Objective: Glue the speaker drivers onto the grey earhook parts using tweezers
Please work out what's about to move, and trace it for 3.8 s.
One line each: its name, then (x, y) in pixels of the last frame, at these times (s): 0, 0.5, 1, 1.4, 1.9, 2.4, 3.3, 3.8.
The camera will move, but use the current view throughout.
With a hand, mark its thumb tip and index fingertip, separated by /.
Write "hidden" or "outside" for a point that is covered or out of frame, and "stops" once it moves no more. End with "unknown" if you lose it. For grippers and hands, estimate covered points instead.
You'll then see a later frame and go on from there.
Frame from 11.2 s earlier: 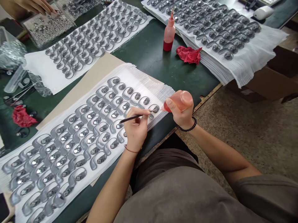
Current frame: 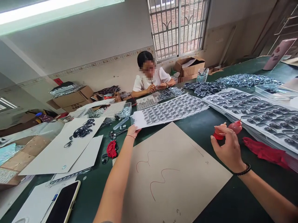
white foam sheet of earhooks with blank end: (167, 112) (165, 113) (152, 132) (143, 187) outside outside (205, 173) (183, 151)
beige cardboard sheet with scribbles: (165, 177) (165, 177) (165, 177) (165, 177) (165, 177) (204, 166) (166, 172) (152, 174)
orange-red glue bottle: (220, 132) (226, 134) stops
right hand: (213, 136)/(216, 128) (200, 145)/(197, 138) (187, 150)/(183, 146) (192, 140)/(193, 141) outside outside outside/(277, 209) (256, 175)/(249, 172)

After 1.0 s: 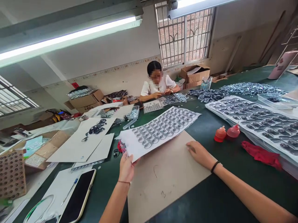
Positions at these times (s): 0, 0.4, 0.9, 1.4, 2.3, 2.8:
white foam sheet of earhooks with blank end: (158, 131) (150, 174) (182, 203) (187, 205) (205, 169) (186, 150)
beige cardboard sheet with scribbles: (163, 177) (163, 177) (163, 177) (204, 165) (169, 169) (157, 171)
left hand: (133, 153)/(131, 148) outside outside (147, 197)/(145, 188) unknown
right hand: (189, 148)/(186, 146) (194, 140)/(195, 141) outside outside (281, 210)/(264, 197) (251, 171)/(244, 169)

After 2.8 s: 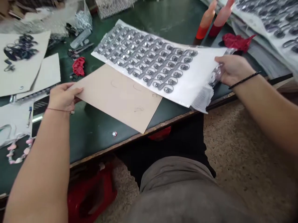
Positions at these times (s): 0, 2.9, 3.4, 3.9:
white foam sheet of earhooks with blank end: (156, 63) hidden hidden (143, 72)
beige cardboard sheet with scribbles: (128, 93) hidden hidden (74, 147)

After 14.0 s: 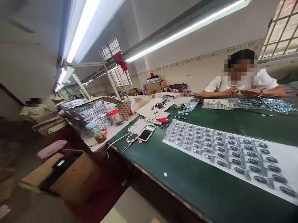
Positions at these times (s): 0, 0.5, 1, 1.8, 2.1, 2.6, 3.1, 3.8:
white foam sheet of earhooks with blank end: (230, 155) (230, 155) (230, 155) (230, 155) (230, 155) (221, 146) (222, 148) (221, 152)
beige cardboard sheet with scribbles: hidden outside outside outside outside outside (218, 217) (212, 195)

